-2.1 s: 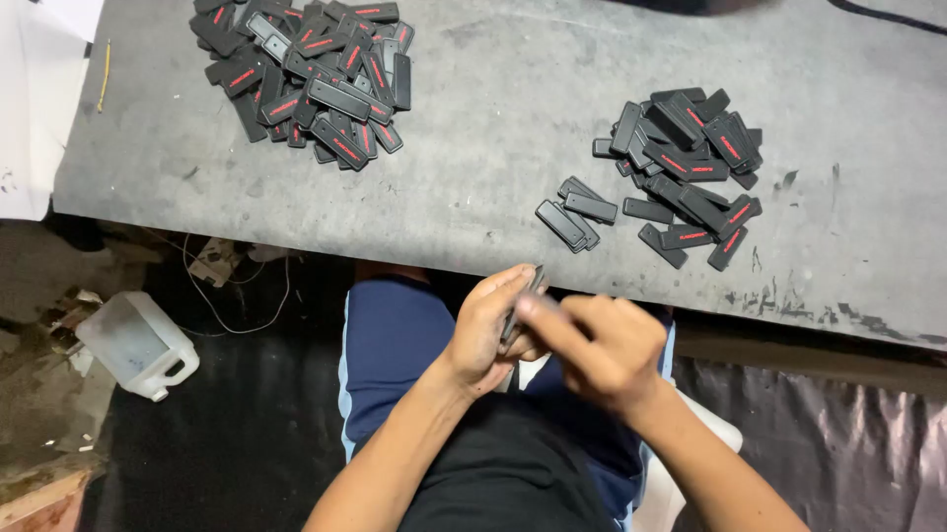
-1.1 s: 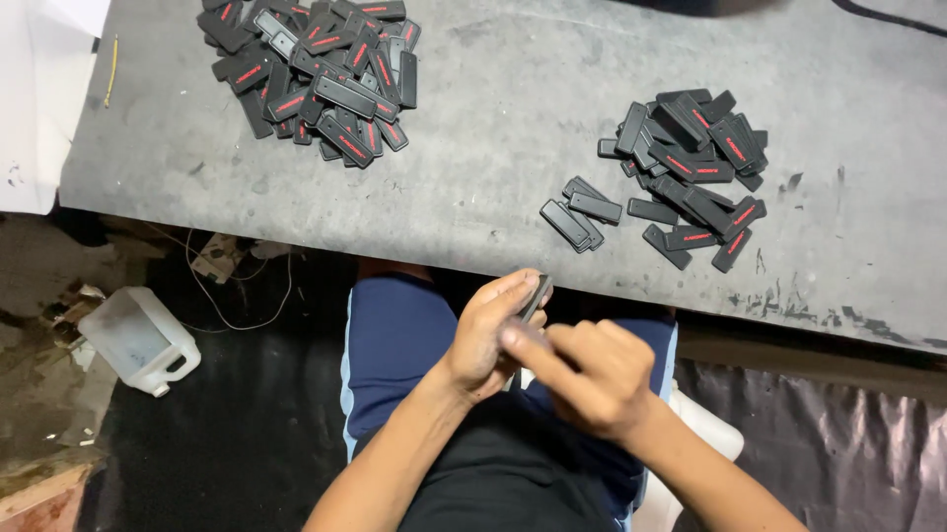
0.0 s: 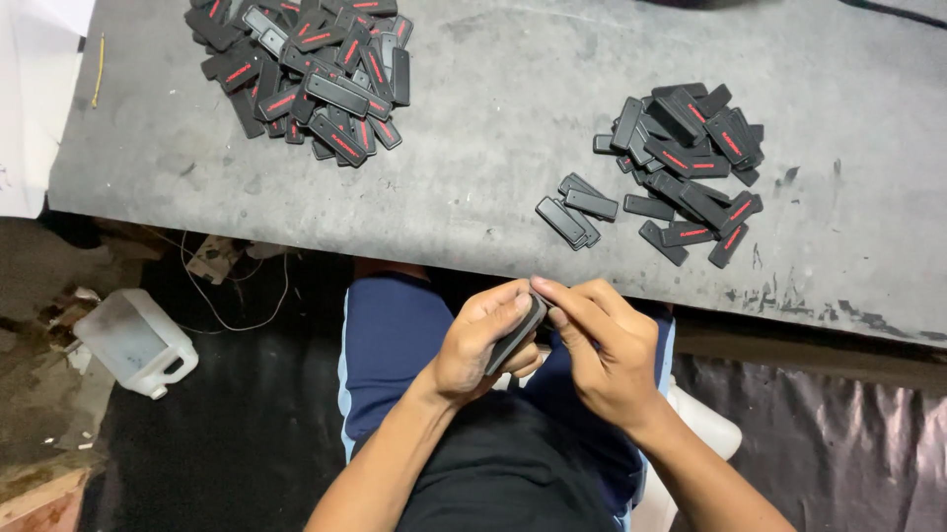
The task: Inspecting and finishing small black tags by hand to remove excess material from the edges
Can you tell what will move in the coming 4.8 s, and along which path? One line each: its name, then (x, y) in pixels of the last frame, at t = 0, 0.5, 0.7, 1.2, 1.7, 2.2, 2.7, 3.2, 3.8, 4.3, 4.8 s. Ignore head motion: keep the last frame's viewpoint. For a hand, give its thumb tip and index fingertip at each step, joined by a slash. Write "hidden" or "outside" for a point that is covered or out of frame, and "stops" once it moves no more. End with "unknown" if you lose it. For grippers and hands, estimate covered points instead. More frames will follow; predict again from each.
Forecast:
small piece of brown sandpaper: (542, 297) (542, 297) (504, 357) (532, 302) (526, 306) (510, 326) (536, 279) (514, 333) (578, 271) (603, 248) (557, 322)
black tag with red lettering: (515, 334) (513, 332) (517, 311) (516, 317) (510, 315) (514, 300) (515, 309) (516, 305) (517, 326) (505, 330) (499, 305)
left hand: (524, 297)/(543, 311) (523, 289)/(543, 307) (520, 283)/(526, 306) (522, 279)/(532, 298) (516, 278)/(525, 296) (519, 269)/(528, 287) (522, 269)/(540, 279) (521, 274)/(528, 295) (523, 289)/(538, 309) (502, 296)/(523, 313) (477, 286)/(499, 293)
right hand: (551, 307)/(532, 282) (558, 314)/(542, 288) (511, 367)/(487, 350) (553, 329)/(520, 307) (549, 329)/(518, 306) (527, 344)/(497, 329) (561, 294)/(534, 269) (531, 355)/(499, 333) (544, 288)/(575, 214) (579, 257)/(606, 217) (508, 342)/(567, 279)

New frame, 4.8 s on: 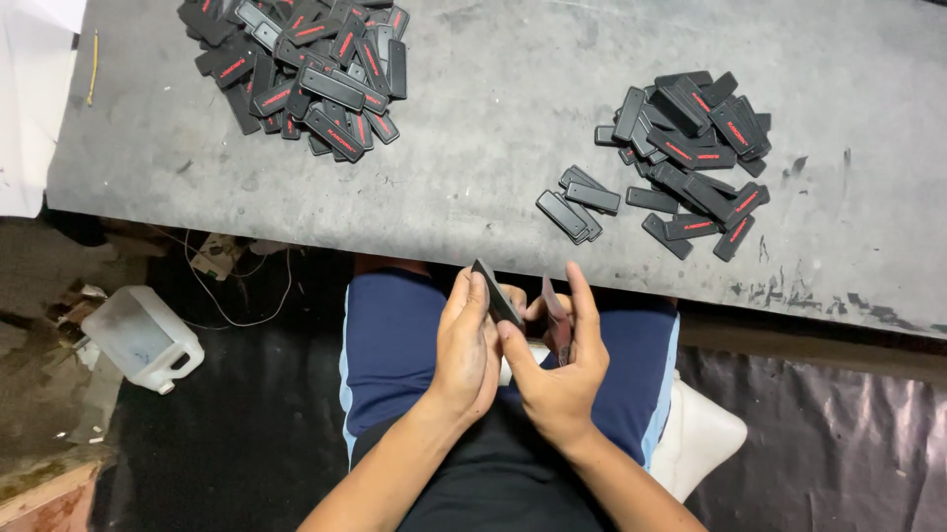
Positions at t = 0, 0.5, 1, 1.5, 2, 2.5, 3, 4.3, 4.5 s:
small piece of brown sandpaper: (556, 313) (592, 323) (584, 332) (560, 339) (573, 337) (570, 334) (619, 332) (541, 300) (525, 251)
black tag with red lettering: (497, 296) (524, 327) (519, 323) (527, 332) (533, 337) (539, 336) (519, 327) (493, 297) (474, 243)
left hand: (475, 277)/(497, 284) (536, 334)/(534, 321) (522, 332)/(534, 315) (536, 341)/(538, 330) (541, 346)/(549, 326) (539, 342)/(546, 324) (524, 334)/(530, 316) (444, 261)/(451, 244) (399, 237)/(409, 228)
right hand: (506, 333)/(567, 268) (548, 346)/(615, 259) (574, 355)/(593, 299) (555, 364)/(557, 331) (569, 363)/(572, 324) (564, 360)/(568, 333) (576, 343)/(602, 289) (528, 321)/(542, 341) (504, 269)/(525, 290)

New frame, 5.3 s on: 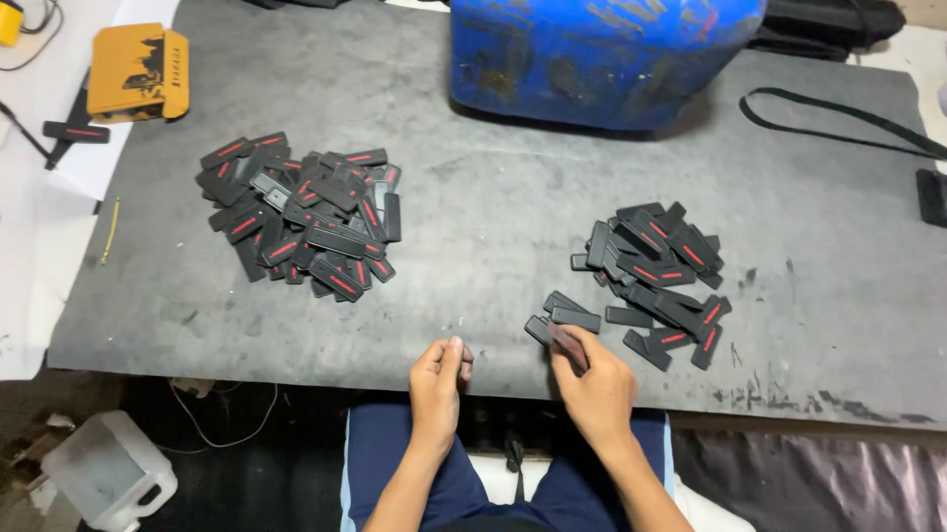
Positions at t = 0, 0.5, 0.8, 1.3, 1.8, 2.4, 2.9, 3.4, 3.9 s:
small piece of brown sandpaper: (570, 346) (593, 363) (552, 403) (546, 414) (534, 421) (522, 464) (528, 449) (541, 409) (537, 410)
black tag with red lettering: (545, 334) (571, 331) (532, 385) (527, 435) (521, 452) (524, 441) (524, 448) (520, 452) (522, 458)
left hand: (457, 344)/(471, 362) (508, 351)/(520, 361) (511, 348)/(520, 374) (510, 371)/(525, 407) (514, 375)/(526, 415) (518, 385)/(527, 421) (517, 387)/(530, 425) stops
right hand: (558, 354)/(563, 330) (573, 358)/(575, 350) (542, 412)/(517, 408) (550, 431)/(547, 399) (539, 453)/(524, 421) (530, 483)/(504, 461) (543, 471)/(517, 443) (552, 434)/(534, 404) (554, 421)/(542, 398)

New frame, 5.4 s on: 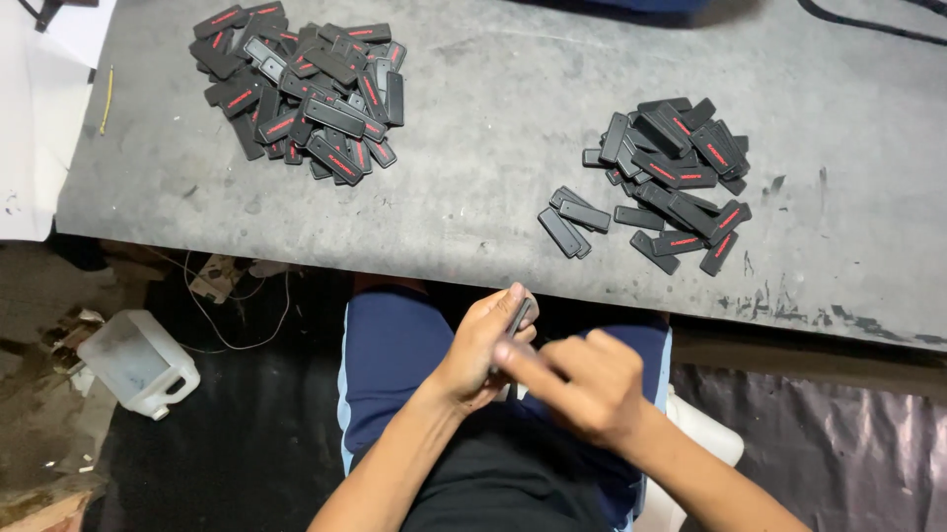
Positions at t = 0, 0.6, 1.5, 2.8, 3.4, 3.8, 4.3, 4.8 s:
small piece of brown sandpaper: (513, 352) (513, 358) (522, 343) (525, 312) (517, 347) (582, 310) (577, 302) (528, 337)
black tag with red lettering: (512, 330) (518, 333) (509, 348) (504, 353) (507, 348) (514, 359) (514, 352) (505, 341)
left hand: (519, 282)/(521, 323) (517, 286)/(523, 326) (514, 296)/(528, 333) (516, 286)/(523, 328) (513, 286)/(518, 330) (515, 305)/(528, 345) (517, 335)/(523, 345) (516, 340)/(522, 334)
right hand: (530, 366)/(501, 352) (529, 361)/(505, 345) (535, 354)/(513, 337) (544, 330)/(525, 301) (535, 353)/(510, 333) (543, 349)/(562, 276) (583, 323)/(569, 279) (539, 360)/(528, 327)

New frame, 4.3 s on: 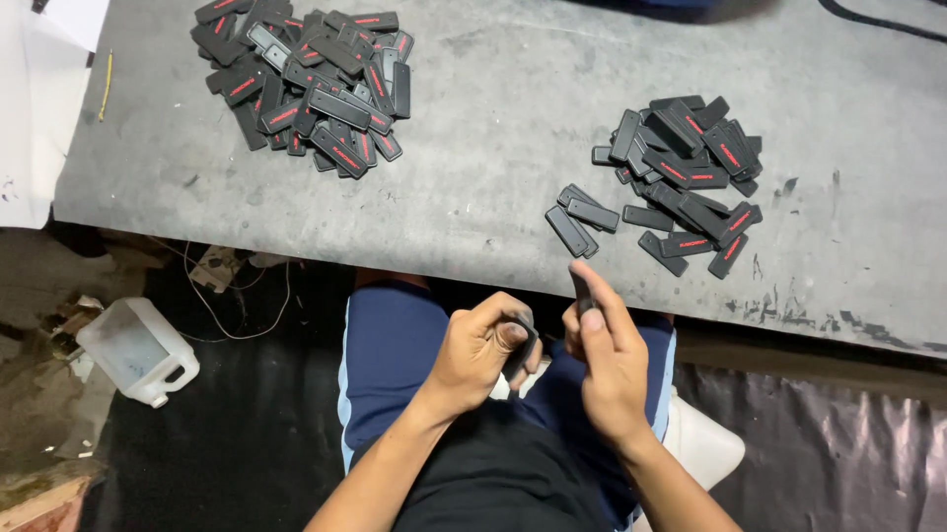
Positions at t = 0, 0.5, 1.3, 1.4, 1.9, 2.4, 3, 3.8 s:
small piece of brown sandpaper: (583, 296) (532, 331) (537, 323) (538, 329) (536, 331) (539, 329) (532, 325) (528, 330)
left hand: (522, 330)/(527, 338) (519, 333)/(526, 326) (530, 335)/(539, 324) (522, 328)/(527, 322) (530, 338)/(537, 326) (539, 340)/(546, 334) (531, 333)/(534, 327) (523, 333)/(530, 332)
right hand: (588, 317)/(575, 271) (543, 354)/(532, 321) (543, 343)/(534, 311) (547, 350)/(536, 319) (547, 351)/(534, 319) (545, 348)/(535, 317) (540, 345)/(530, 314) (539, 350)/(527, 321)

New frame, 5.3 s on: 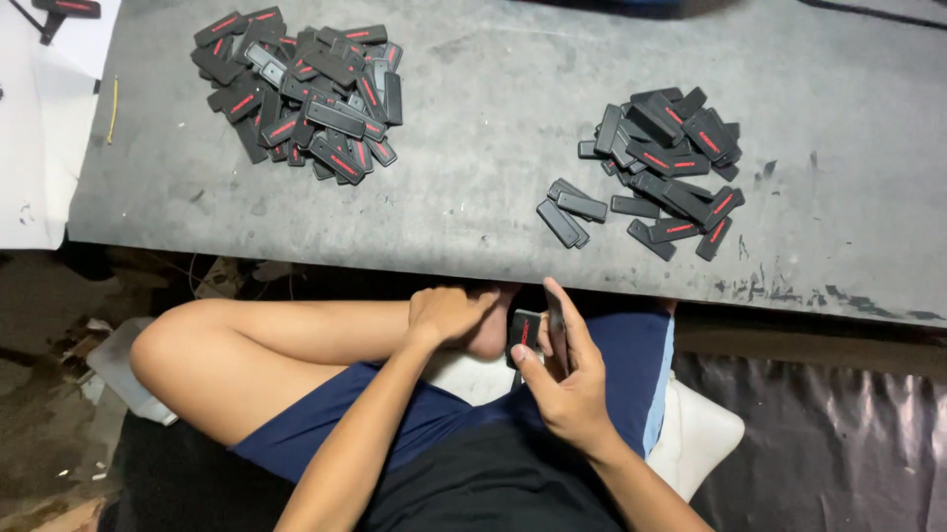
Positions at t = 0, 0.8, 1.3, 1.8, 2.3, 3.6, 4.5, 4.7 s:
small piece of brown sandpaper: (558, 328) (573, 282) (615, 248) (671, 239) (587, 228) (560, 274) (504, 240) (498, 257)
black tag with red lettering: (524, 337) (541, 295) (570, 250) (603, 229) (543, 242) (496, 242) (496, 287) (501, 272)
left hand: (494, 294)/(455, 319) (471, 317)/(480, 307) (566, 233)/(568, 236) (591, 216)/(590, 221) (527, 221)/(550, 220) (492, 215)/(505, 235) (501, 239)/(512, 264) (504, 239)/(518, 263)
right hand: (516, 357)/(545, 284) (534, 313)/(564, 243) (584, 274)/(600, 207) (629, 252)/(630, 237) (555, 251)/(561, 244) (577, 280)/(547, 255) (520, 258)/(506, 232) (511, 277)/(488, 257)

